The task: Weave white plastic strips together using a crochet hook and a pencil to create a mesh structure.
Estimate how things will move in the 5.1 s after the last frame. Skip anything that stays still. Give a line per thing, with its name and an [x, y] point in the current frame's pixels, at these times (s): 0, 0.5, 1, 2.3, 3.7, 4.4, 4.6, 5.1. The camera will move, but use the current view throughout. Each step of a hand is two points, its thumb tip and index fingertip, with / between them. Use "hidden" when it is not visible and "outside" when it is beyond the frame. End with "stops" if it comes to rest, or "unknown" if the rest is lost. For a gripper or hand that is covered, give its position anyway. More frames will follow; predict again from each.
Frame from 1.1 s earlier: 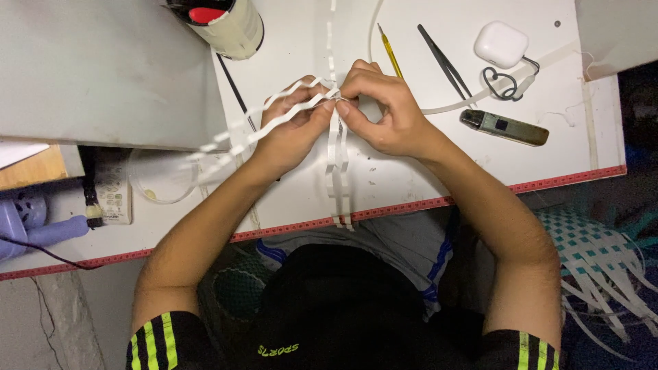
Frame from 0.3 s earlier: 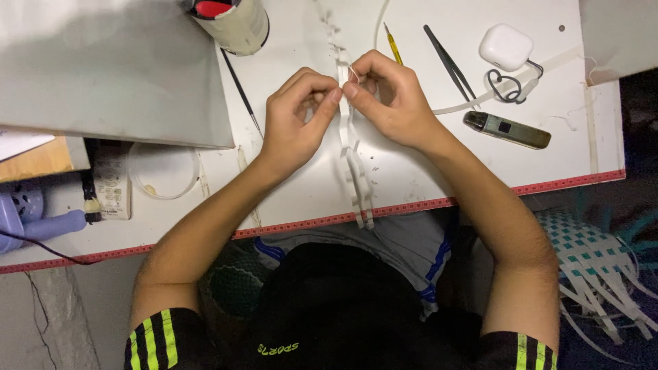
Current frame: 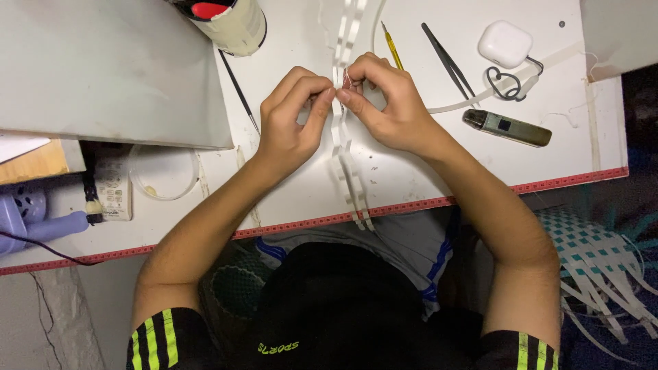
bunch of crimped white plastic strips: [338, 92] [337, 101] [340, 96] [338, 97] [336, 102] [334, 105] [334, 96] [336, 106]
left hand: [328, 90]/[332, 94] [335, 95]/[335, 103] [335, 93]/[338, 95] [334, 94]/[330, 106] [333, 99]/[331, 110] [335, 97]/[337, 102] [331, 94]/[335, 97] [338, 100]/[339, 103]
right hand: [340, 92]/[348, 91] [337, 101]/[339, 100] [342, 88]/[349, 88] [341, 89]/[349, 95] [342, 93]/[349, 100] [337, 95]/[334, 94] [339, 93]/[345, 93] [338, 102]/[340, 108]

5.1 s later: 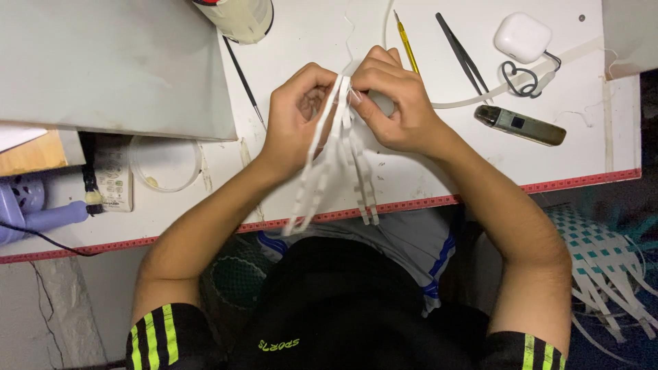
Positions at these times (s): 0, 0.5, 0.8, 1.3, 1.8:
right hand: [347, 93]/[349, 99] [354, 78]/[362, 84] [349, 88]/[357, 88] [346, 91]/[348, 93] [352, 76]/[357, 79]

